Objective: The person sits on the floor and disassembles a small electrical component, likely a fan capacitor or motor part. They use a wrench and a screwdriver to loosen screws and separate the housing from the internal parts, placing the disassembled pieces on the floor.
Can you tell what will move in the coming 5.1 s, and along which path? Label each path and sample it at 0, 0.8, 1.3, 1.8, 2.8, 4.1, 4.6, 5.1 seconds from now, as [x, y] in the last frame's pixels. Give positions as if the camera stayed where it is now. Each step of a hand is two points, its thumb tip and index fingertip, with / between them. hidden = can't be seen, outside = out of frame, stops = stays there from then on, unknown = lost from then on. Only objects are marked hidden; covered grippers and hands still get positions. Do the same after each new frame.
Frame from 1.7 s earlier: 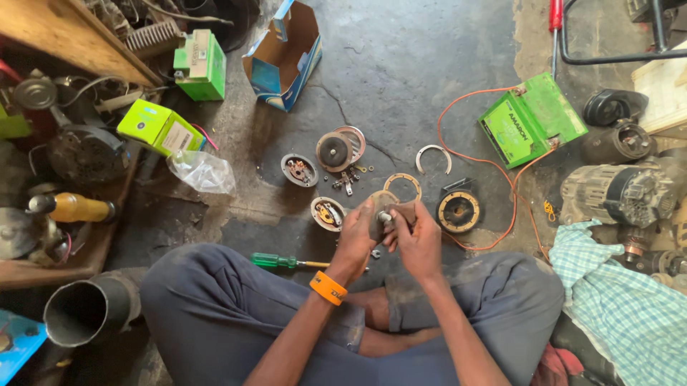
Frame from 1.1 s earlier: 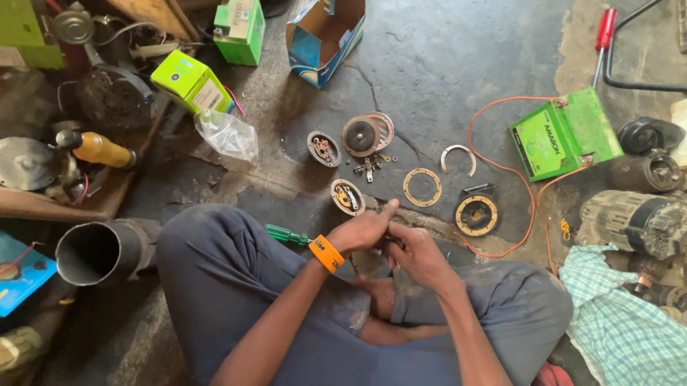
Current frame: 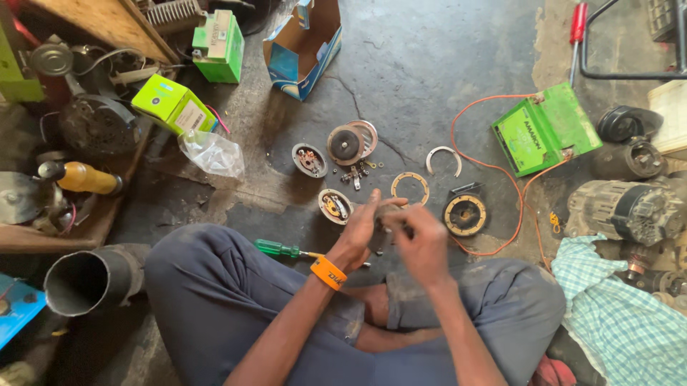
round metal diaphragm disc: [382, 220] [377, 213] [374, 217] [387, 221] [392, 219] [366, 217] stops
brown sandpaper piece: [395, 220] [387, 228] [386, 224] [392, 231] [394, 234] [406, 214] [403, 213] [395, 215]
left hand: [373, 193]/[401, 207] [355, 186]/[386, 191] [365, 190]/[389, 196] [380, 197]/[399, 205] [387, 206]/[403, 216] [337, 175]/[380, 187] [340, 178]/[380, 191] [347, 179]/[381, 193]
right hand: [391, 218]/[391, 213] [379, 233]/[384, 226] [381, 234]/[381, 216] [393, 234]/[381, 225] [396, 231]/[390, 238] [434, 209]/[408, 200] [409, 216]/[399, 199] [399, 226]/[402, 206]

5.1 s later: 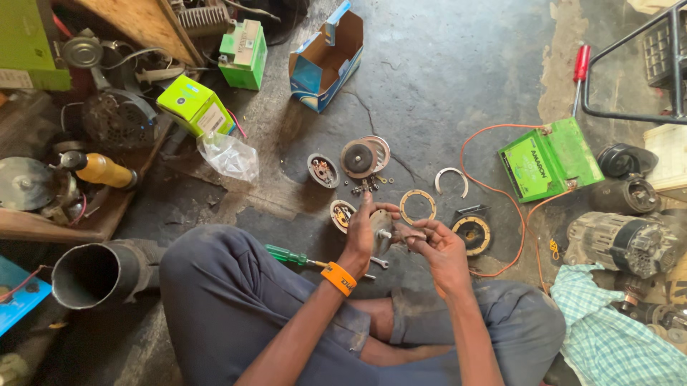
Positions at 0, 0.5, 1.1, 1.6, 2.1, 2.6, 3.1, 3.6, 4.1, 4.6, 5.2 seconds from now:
round metal diaphragm disc: [381, 232] [381, 231] [382, 235] [390, 234] [398, 236] [396, 233] [396, 232] [397, 230] [384, 230] [386, 230] [395, 231]
brown sandpaper piece: [407, 232] [403, 229] [402, 238] [399, 237] [400, 254] [395, 263] [397, 262] [400, 253] [425, 246] [397, 237] [397, 247]
left hand: [363, 193]/[394, 209] [372, 195]/[395, 211] [373, 197]/[396, 216] [385, 205]/[400, 221] [398, 213]/[411, 229] [391, 206]/[408, 225] [394, 207]/[410, 228] [394, 204]/[413, 226] [357, 188]/[389, 203] [380, 205]/[402, 215] [415, 219]/[418, 231]
right hand: [411, 242]/[414, 223] [410, 240]/[407, 228] [410, 237]/[405, 228] [398, 240]/[394, 239] [401, 249]/[393, 255] [398, 244]/[390, 256] [400, 243]/[395, 251] [404, 241]/[397, 257] [440, 220]/[421, 227] [396, 245]/[393, 241] [399, 254]/[393, 247]

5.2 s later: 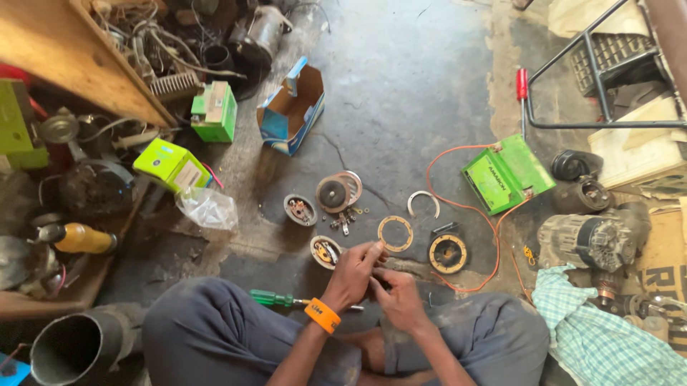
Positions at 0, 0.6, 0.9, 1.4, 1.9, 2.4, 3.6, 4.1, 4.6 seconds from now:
round metal diaphragm disc: [363, 258] [371, 258] [343, 253] [363, 251] [373, 248] [372, 244] [378, 258] [375, 263] [373, 264]
brown sandpaper piece: [368, 274] [370, 283] [384, 262] [396, 246] [393, 244] [398, 244] [374, 277] [369, 282] [364, 284]
left hand: [378, 244]/[384, 255] [373, 234]/[383, 254] [330, 239]/[349, 234] [353, 238]/[352, 237] [346, 241]/[362, 235] [363, 241]/[372, 238] [379, 250]/[371, 256] [376, 257]/[365, 264] [374, 260]/[364, 266]
right hand: [371, 280]/[365, 274] [370, 267]/[365, 280] [400, 252]/[384, 258] [409, 236]/[397, 240] [401, 240]/[390, 238] [407, 240]/[398, 239] [379, 265]/[371, 268] [376, 271]/[374, 274] [372, 273]/[367, 280]

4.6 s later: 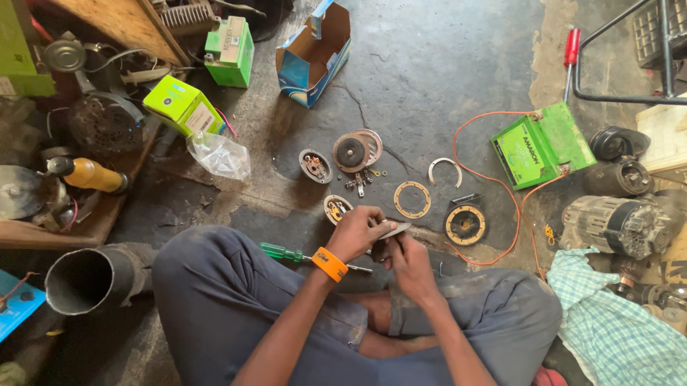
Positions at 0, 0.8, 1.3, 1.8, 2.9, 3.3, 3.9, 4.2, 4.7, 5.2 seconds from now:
round metal diaphragm disc: [393, 231] [391, 228] [386, 207] [385, 209] [393, 219] [402, 223] [387, 235] [391, 234] [382, 231] [376, 236]
brown sandpaper piece: [381, 250] [380, 247] [415, 213] [425, 213] [411, 220] [413, 227] [435, 216] [518, 212] [493, 214] [446, 233]
left hand: [395, 226]/[383, 231] [395, 223]/[384, 228] [379, 202]/[397, 205] [377, 200]/[395, 210] [387, 223]/[395, 202] [396, 221]/[407, 204] [384, 223]/[381, 214] [387, 232]/[385, 215] [371, 204]/[373, 194] [331, 181]/[333, 178]
right hand: [391, 239]/[385, 246] [389, 236]/[384, 245] [440, 210]/[419, 207] [455, 207]/[429, 198] [415, 220]/[418, 209] [406, 222]/[395, 221] [425, 218]/[419, 214] [533, 212]/[524, 210] [514, 206]/[500, 203] [380, 243]/[384, 230]

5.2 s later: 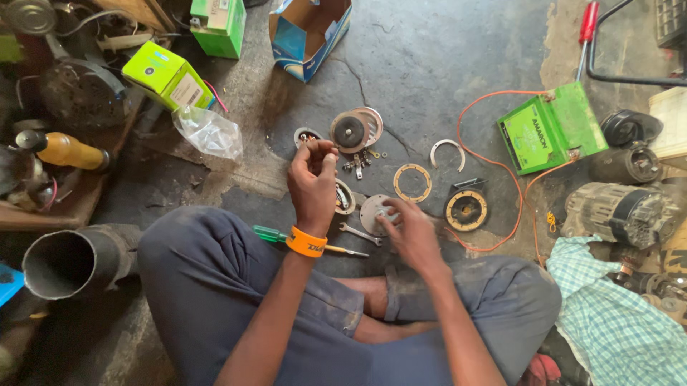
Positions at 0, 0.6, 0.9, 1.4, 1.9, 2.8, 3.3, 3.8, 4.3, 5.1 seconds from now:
round metal diaphragm disc: [379, 214] [385, 195] [371, 198] [389, 214] [450, 186] [445, 175] stops
brown sandpaper piece: [469, 218] [396, 244] stops
round horn housing with orange coil: [341, 197] [341, 197] [341, 197] [341, 197] [341, 197] [335, 165] [342, 174] [347, 178] [360, 188] [370, 199]
small silver wrench: [361, 234] [361, 234] [361, 234] [361, 234] [361, 234] [361, 234] [339, 242] [377, 221] [362, 226] [363, 220]
left hand: [333, 156]/[334, 152] [404, 202]/[386, 176] [376, 188]/[376, 183] [380, 178]/[394, 198] [330, 156]/[329, 158] [318, 154]/[329, 149] [322, 154]/[348, 151] [321, 159]/[347, 155] [340, 169]/[363, 164] [358, 177]/[380, 196]
right hand: [383, 222]/[388, 208] [401, 200]/[396, 193] [466, 188]/[472, 176] [429, 199]/[415, 200] [465, 191]/[470, 183] [414, 237]/[408, 224] [357, 243]/[361, 238] [388, 212]/[384, 213] [372, 215]/[364, 215] [373, 214]/[365, 213]

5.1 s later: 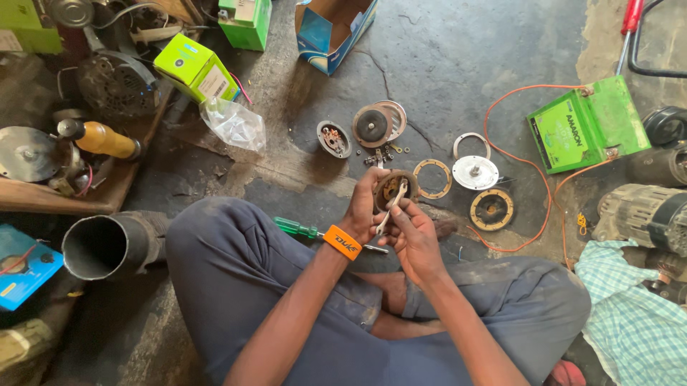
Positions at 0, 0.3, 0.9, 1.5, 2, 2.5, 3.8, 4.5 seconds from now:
round horn housing with orange coil: [395, 192] [399, 193] [403, 196] [398, 197] [386, 201] [386, 207] [411, 204] [412, 206]
small silver wrench: [391, 209] [396, 208] [400, 209] [398, 211] [401, 217] [401, 220] [400, 221] [408, 220]
left hand: [383, 170]/[404, 190] [386, 171]/[405, 177] [398, 171]/[408, 192] [391, 171]/[399, 188] [388, 171]/[396, 185] [398, 181]/[391, 197] [393, 189]/[406, 186] [398, 188]/[410, 189]
right hand: [397, 208]/[388, 206] [403, 209]/[393, 202] [401, 212]/[392, 206] [396, 211]/[386, 210] [399, 215]/[388, 214] [400, 220]/[392, 223] [404, 214]/[392, 220] [408, 212]/[398, 221]

